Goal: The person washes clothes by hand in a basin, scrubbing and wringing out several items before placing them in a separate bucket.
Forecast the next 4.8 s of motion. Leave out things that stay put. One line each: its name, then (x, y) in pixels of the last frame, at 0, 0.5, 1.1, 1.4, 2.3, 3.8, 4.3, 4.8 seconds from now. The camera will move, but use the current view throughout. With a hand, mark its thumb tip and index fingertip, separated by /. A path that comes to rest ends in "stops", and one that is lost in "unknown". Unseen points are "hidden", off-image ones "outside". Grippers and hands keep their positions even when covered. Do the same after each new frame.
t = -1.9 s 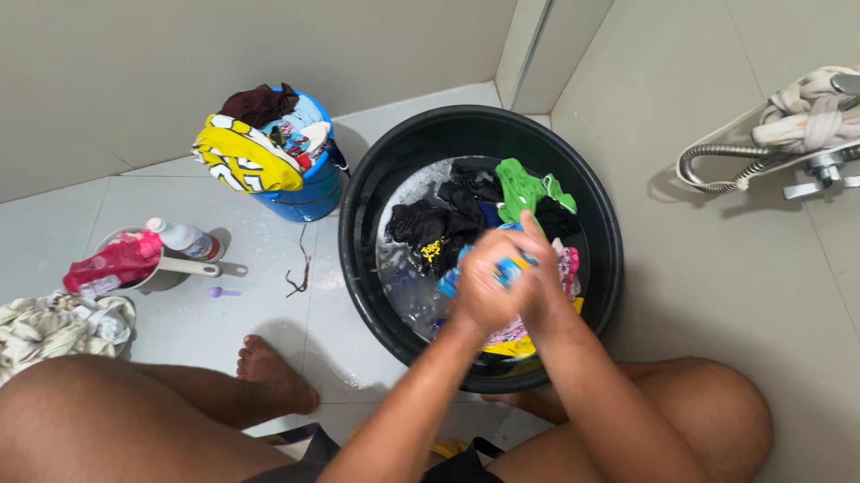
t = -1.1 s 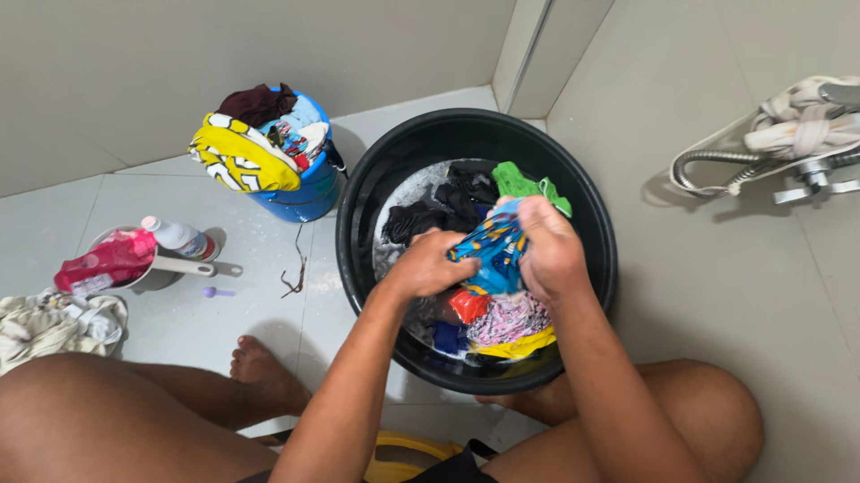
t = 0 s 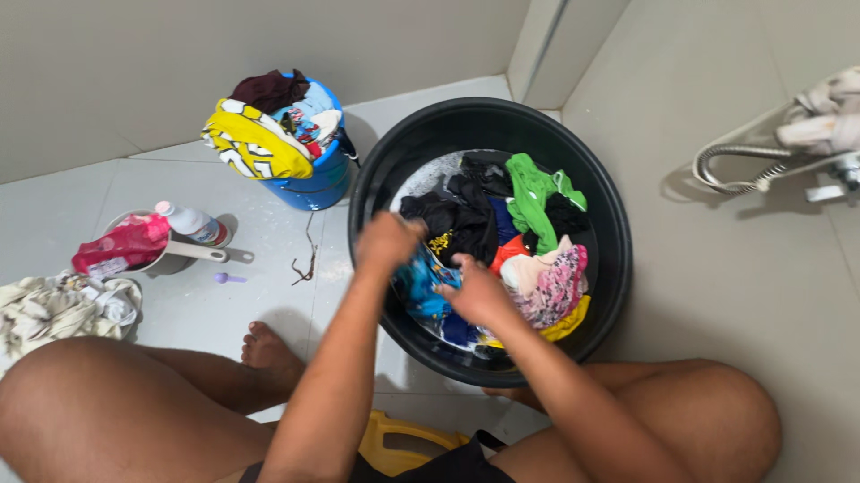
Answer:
blue patterned garment: (425, 279) (433, 299) (451, 239) (460, 227) (479, 226) hidden hidden (424, 256)
left hand: (419, 226)/(401, 228) (423, 286)/(418, 284) (451, 208)/(459, 211) (417, 209)/(408, 208) (462, 196)/(454, 191) (547, 246)/(529, 259) (556, 276)/(530, 277) (403, 229)/(406, 229)
right hand: (440, 288)/(459, 256) (452, 326)/(448, 301) (448, 265)/(448, 251) (484, 236)/(483, 202) (519, 207)/(479, 212) (497, 228)/(479, 236) (475, 247)/(455, 252) (444, 254)/(439, 245)

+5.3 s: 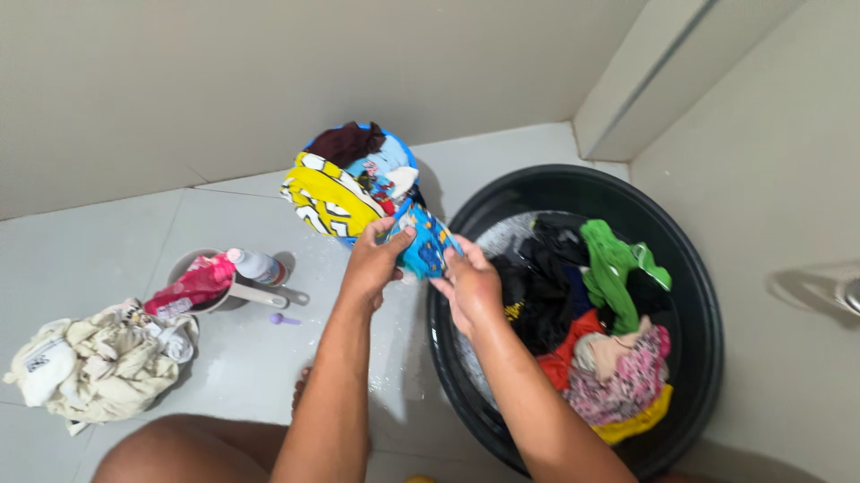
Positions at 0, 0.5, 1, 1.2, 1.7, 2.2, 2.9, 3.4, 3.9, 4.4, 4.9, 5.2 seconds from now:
blue patterned garment: (423, 244) (384, 172) (371, 156) (374, 155) (371, 167) stops
pink floral underwear: (621, 386) (621, 386) (621, 386) (621, 386) (621, 386) (621, 386) (627, 376) (613, 380) (688, 399) (635, 363) (619, 359) (580, 367)
left hand: (410, 232)/(400, 227) (379, 189)/(371, 172) (374, 203)/(372, 176) (377, 199)/(373, 178) (386, 200)/(386, 192) (493, 308)/(493, 291) (545, 386)/(542, 376) (580, 382)/(574, 359) (577, 335)/(577, 341) (533, 319)/(531, 326) (560, 386)/(534, 379) (566, 317)/(579, 334)
right hand: (451, 252)/(448, 239) (402, 208)/(411, 182) (379, 206)/(379, 182) (379, 203)/(380, 177) (398, 223)/(394, 193) (495, 347)/(495, 290) (598, 361)/(600, 335) (605, 340)/(605, 337) (679, 319)/(648, 311) (682, 315)/(672, 302) (694, 296)/(688, 281) (575, 403)/(569, 351)

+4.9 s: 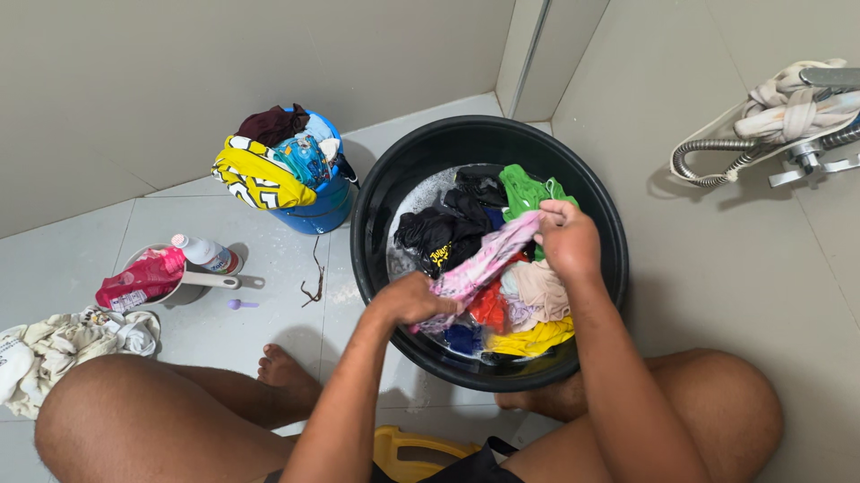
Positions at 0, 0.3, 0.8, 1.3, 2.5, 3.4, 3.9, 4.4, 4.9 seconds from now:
pink floral underwear: (484, 263) (451, 271) (470, 262) (451, 268) (495, 241) (510, 256) (477, 274) (464, 272) (491, 252)
left hand: (456, 301)/(440, 303) (441, 238)/(455, 251) (471, 276)/(472, 271) (402, 219)/(408, 219) (417, 246)/(416, 245) (462, 267)/(451, 231) (487, 266)/(489, 267) (418, 230)/(418, 258) (443, 266)/(449, 277)
right hand: (540, 211)/(539, 202) (470, 313)/(466, 276) (507, 225)/(488, 230) (511, 271)/(511, 253) (589, 213)/(579, 211) (526, 230)/(487, 227) (518, 236)/(480, 245) (476, 238)/(466, 241) (524, 215)/(510, 199)

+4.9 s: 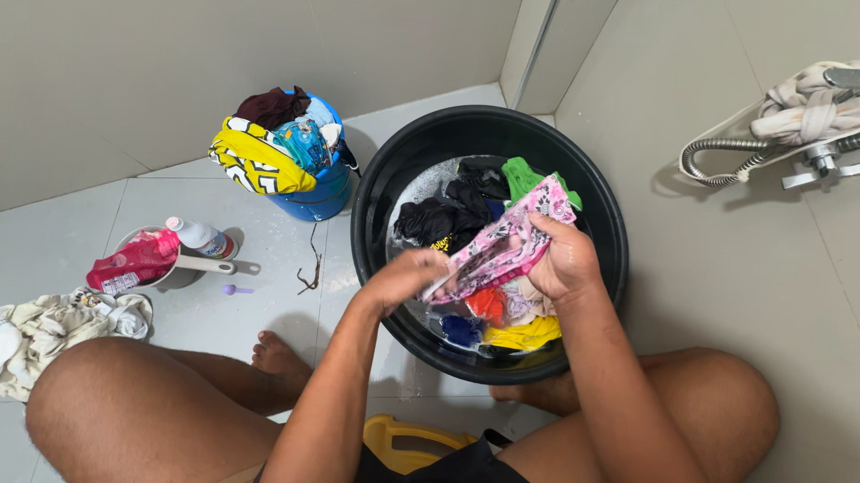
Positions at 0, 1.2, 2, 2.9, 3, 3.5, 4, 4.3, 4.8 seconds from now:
pink floral underwear: (500, 248) (478, 244) (469, 288) (450, 278) (447, 283) (473, 260) (452, 268) (473, 284) (490, 247)
left hand: (450, 260)/(455, 272) (451, 260)/(449, 214) (458, 216)/(454, 239) (515, 245)/(507, 267) (516, 242)/(502, 270) (470, 235)/(452, 253) (502, 235)/(496, 260) (466, 212)/(459, 241) (465, 276)/(454, 277)
right hand: (535, 210)/(521, 194) (509, 217)/(487, 216) (484, 237)/(481, 252) (516, 229)/(501, 242) (506, 232)/(491, 246) (485, 238)/(471, 240) (519, 230)/(503, 241) (484, 236)/(467, 241) (536, 204)/(513, 205)

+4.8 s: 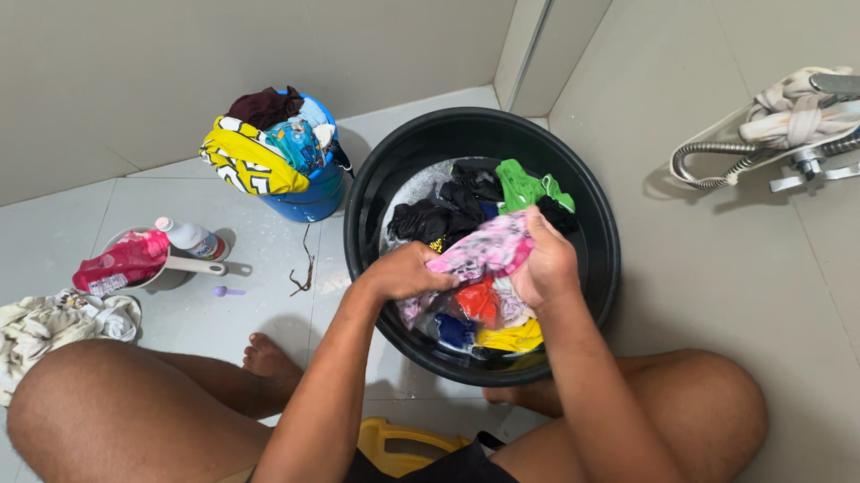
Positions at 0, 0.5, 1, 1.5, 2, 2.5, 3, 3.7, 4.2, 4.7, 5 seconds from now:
pink floral underwear: (485, 251) (471, 296) (460, 267) (449, 280) (455, 279) (475, 266) (448, 278) (442, 295) (479, 252) (460, 287) (451, 277)
left hand: (460, 280)/(449, 281) (473, 224)/(466, 252) (445, 220)/(452, 250) (508, 251)/(504, 268) (461, 205)/(442, 234) (451, 240)/(458, 239) (422, 217)/(413, 236) (425, 265)/(423, 269) (445, 241)/(442, 245) (450, 228)/(442, 252) (452, 228)/(446, 256)
right hand: (532, 208)/(509, 209) (490, 243)/(479, 259) (496, 230)/(483, 232) (502, 233)/(486, 243) (463, 260)/(454, 265) (523, 226)/(513, 232) (475, 237)/(468, 235) (453, 311)/(469, 311) (543, 206)/(525, 223) (473, 241)/(466, 248) (467, 258)/(461, 258)

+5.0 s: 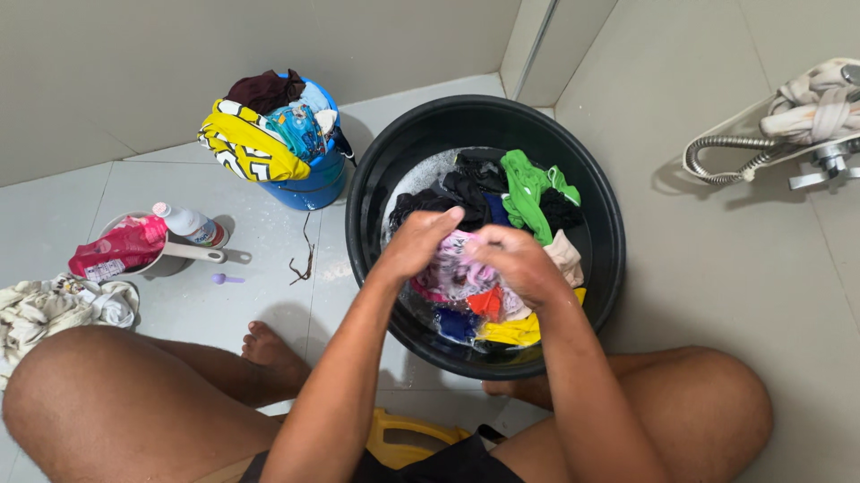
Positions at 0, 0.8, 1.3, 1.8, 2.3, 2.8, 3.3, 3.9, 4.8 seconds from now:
pink floral underwear: (454, 268) (467, 279) (475, 239) (479, 247) (479, 263) (503, 260) (498, 259) (485, 243) (429, 263)
left hand: (456, 219)/(450, 247) (463, 203)/(451, 230) (456, 263)/(451, 265) (499, 217)/(491, 238) (459, 206)/(444, 213) (473, 266)/(475, 249) (491, 242)/(495, 237) (470, 247)/(456, 226) (408, 200)/(420, 197)
right hand: (472, 250)/(465, 250) (479, 231)/(455, 234) (527, 207)/(508, 207) (508, 224)/(490, 230) (485, 235)/(465, 245) (529, 210)/(497, 212) (527, 211)/(505, 221) (521, 207)/(487, 205) (470, 287)/(463, 286)

